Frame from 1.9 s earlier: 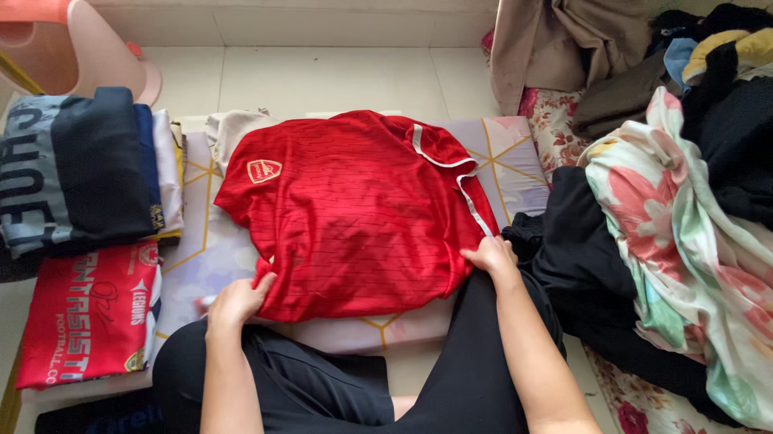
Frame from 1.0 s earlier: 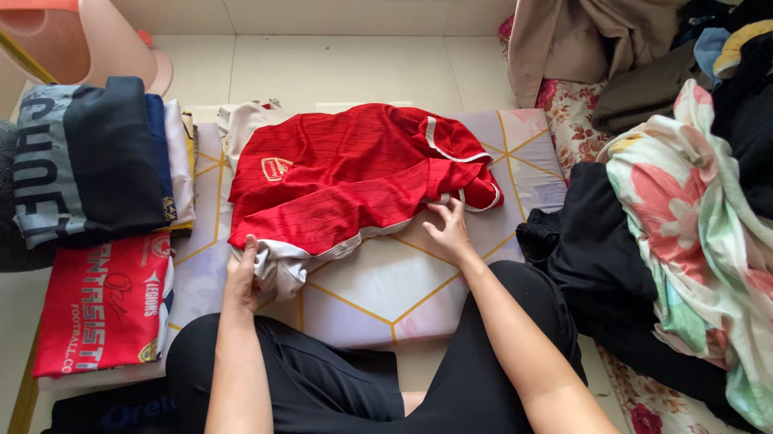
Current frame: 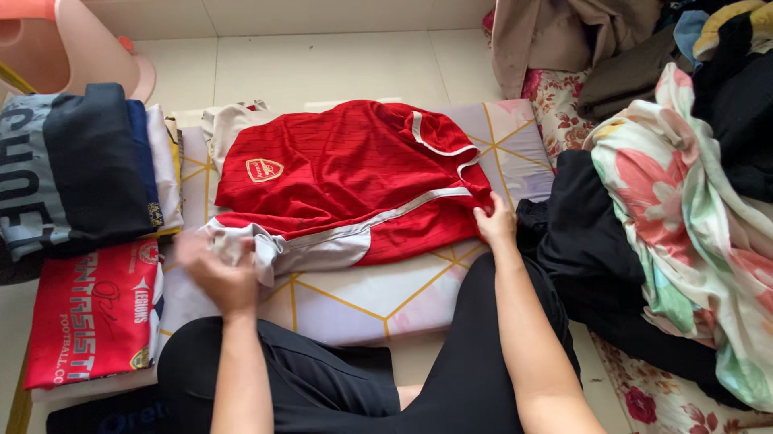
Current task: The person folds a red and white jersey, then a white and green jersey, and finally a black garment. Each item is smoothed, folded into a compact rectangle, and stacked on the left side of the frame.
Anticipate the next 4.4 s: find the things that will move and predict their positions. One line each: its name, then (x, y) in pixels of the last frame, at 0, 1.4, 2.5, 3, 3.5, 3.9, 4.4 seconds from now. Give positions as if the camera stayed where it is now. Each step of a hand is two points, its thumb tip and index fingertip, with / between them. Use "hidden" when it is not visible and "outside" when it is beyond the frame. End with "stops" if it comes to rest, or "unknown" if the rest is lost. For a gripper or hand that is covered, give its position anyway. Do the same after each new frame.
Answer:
red and white jersey: (356, 190) (361, 187) (382, 136) (382, 139) (369, 183) (367, 156) (367, 160)
left hand: (251, 240)/(216, 234) (288, 237)/(283, 232) (219, 132)/(197, 106) (234, 250)/(229, 213) (254, 230)/(250, 205) (249, 218)/(213, 205) (223, 216)/(213, 217)
right hand: (477, 208)/(493, 194) (505, 204)/(532, 183) (578, 84)/(570, 79) (595, 192)/(591, 191) (527, 203)/(527, 199) (509, 185)/(518, 178) (500, 187)/(502, 185)

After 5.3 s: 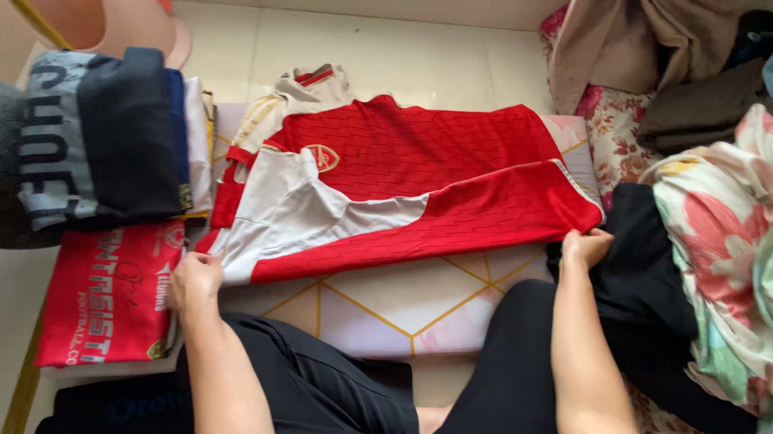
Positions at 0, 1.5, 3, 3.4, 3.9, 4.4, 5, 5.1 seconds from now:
red and white jersey: (393, 187) (395, 191) (391, 185) (388, 196) (393, 193) (391, 201) (403, 199) (400, 196)
black garment with elastic waistband: (640, 283) (640, 283) (640, 283) (640, 283) (646, 310) (644, 297) stops
left hand: (221, 255)/(211, 260) (222, 248)/(230, 240) (237, 229)/(220, 214) (380, 278)/(388, 233) (386, 270)/(398, 241) (427, 262)/(436, 240) (464, 251)/(457, 222) (459, 226)/(457, 200)
right hand: (590, 227)/(601, 226) (325, 150)/(323, 137) (455, 174)/(459, 168) (565, 231)/(593, 238) (611, 277)/(624, 286) (552, 228)/(549, 240) (568, 181)/(582, 174) (554, 180)/(573, 173)

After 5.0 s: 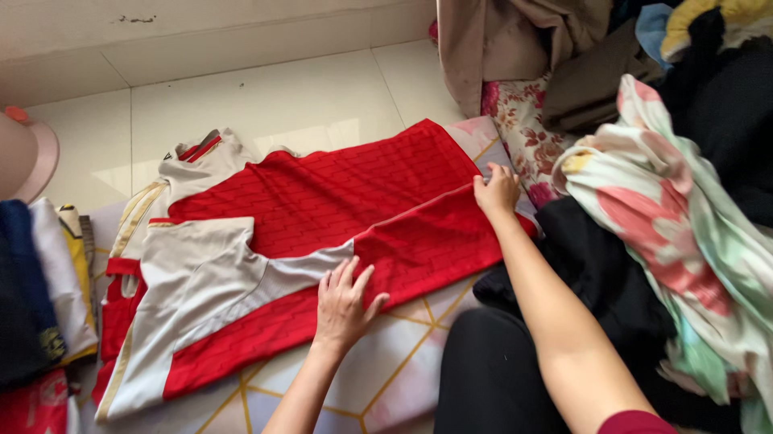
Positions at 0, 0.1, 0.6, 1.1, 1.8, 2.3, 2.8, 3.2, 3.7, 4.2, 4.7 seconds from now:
red and white jersey: (320, 241) (318, 238) (304, 238) (321, 230) (324, 228) (324, 229) (321, 233) (309, 232) (322, 234) (314, 246) (311, 287)
left hand: (384, 295)/(368, 266) (372, 268)/(361, 241) (327, 242)/(318, 240) (174, 297)/(144, 282) (137, 317)/(121, 316) (144, 327)/(151, 307) (140, 344)/(162, 319) (125, 349)/(149, 320) (105, 334)/(96, 323) (137, 375)/(122, 364) outside
right hand: (480, 176)/(491, 165) (468, 177)/(484, 164) (474, 193)/(466, 177) (356, 228)/(358, 216) (244, 220)/(253, 215) (258, 253)/(259, 254) (272, 229)/(269, 223) (209, 328)/(201, 325) (417, 238)/(424, 228) (485, 228)/(491, 213) (516, 295)/(524, 267)

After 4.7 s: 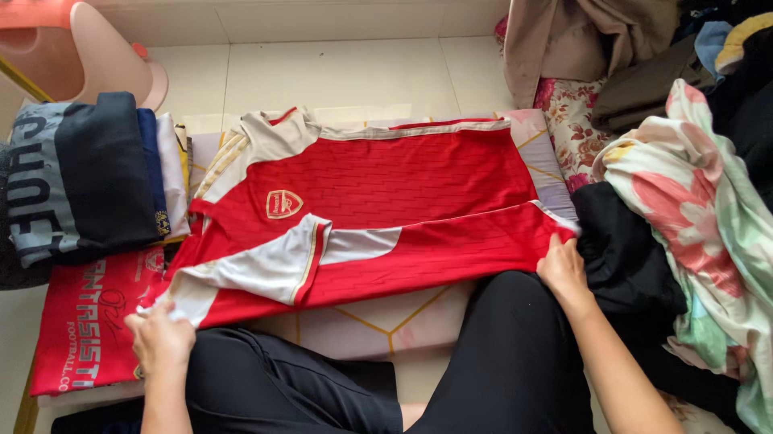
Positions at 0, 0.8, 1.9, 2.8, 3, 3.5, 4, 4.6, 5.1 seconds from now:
red and white jersey: (368, 217) (372, 218) (376, 247) (376, 245) (375, 246) (377, 249) (389, 237) (380, 233) (383, 232)
left hand: (182, 318)/(168, 298) (256, 144)/(243, 139) (201, 257)/(207, 244) (249, 219)/(223, 223) (243, 205)/(222, 208) (246, 218)/(228, 215) (238, 233)/(244, 226) (218, 212)/(219, 207) (235, 212)/(231, 204)
right hand: (543, 256)/(555, 233) (419, 143)/(422, 131) (498, 230)/(495, 221) (523, 173)/(530, 165) (524, 169)/(532, 169) (561, 156)/(557, 156) (397, 173)/(403, 160) (298, 267)/(287, 263) (298, 288)/(295, 262)

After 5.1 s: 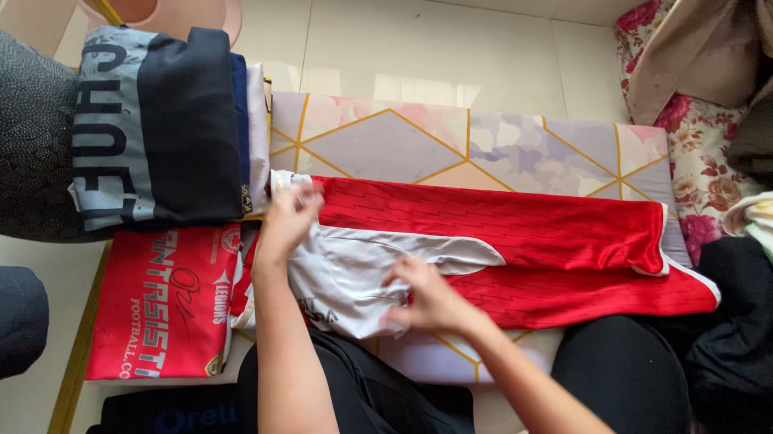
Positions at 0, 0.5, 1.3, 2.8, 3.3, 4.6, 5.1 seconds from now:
red and white jersey: (471, 257) (471, 258) (470, 259) (473, 258) (453, 258) (416, 266) (409, 260)
left hand: (319, 204)/(314, 192) (339, 246)/(337, 230) (336, 223)/(329, 239) (399, 229)/(398, 195) (406, 227)/(395, 196) (497, 258)/(491, 244) (456, 252)/(446, 225)
right hand: (387, 317)/(389, 286) (429, 239)/(436, 236) (395, 252)/(399, 247) (399, 240)/(411, 211) (582, 240)/(615, 226) (551, 258)/(540, 245) (535, 263)/(534, 257)

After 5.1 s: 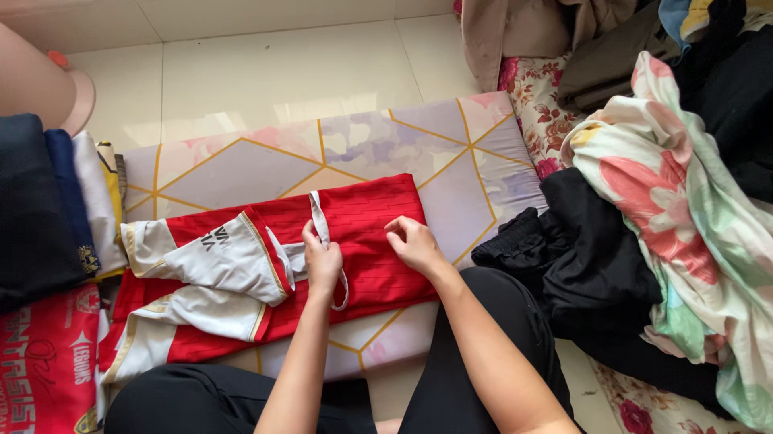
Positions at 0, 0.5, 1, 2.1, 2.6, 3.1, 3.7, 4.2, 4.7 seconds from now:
red and white jersey: (284, 268) (285, 268) (290, 265) (297, 265) (302, 260) (376, 248) (357, 248) (358, 251) (364, 252)
left hand: (328, 247)/(313, 225) (327, 259)/(307, 233) (380, 240)/(359, 217) (358, 238)/(334, 217) (361, 240)/(339, 222) (383, 220)/(389, 212) (315, 242)/(299, 232) (341, 246)/(310, 223) (343, 258)/(331, 261)
right hand: (391, 234)/(391, 228) (413, 223)/(432, 208) (416, 221)/(412, 210) (356, 238)/(362, 208) (378, 234)/(377, 224) (391, 229)/(408, 200) (356, 239)/(372, 208) (345, 210)/(351, 187) (396, 256)/(402, 249)

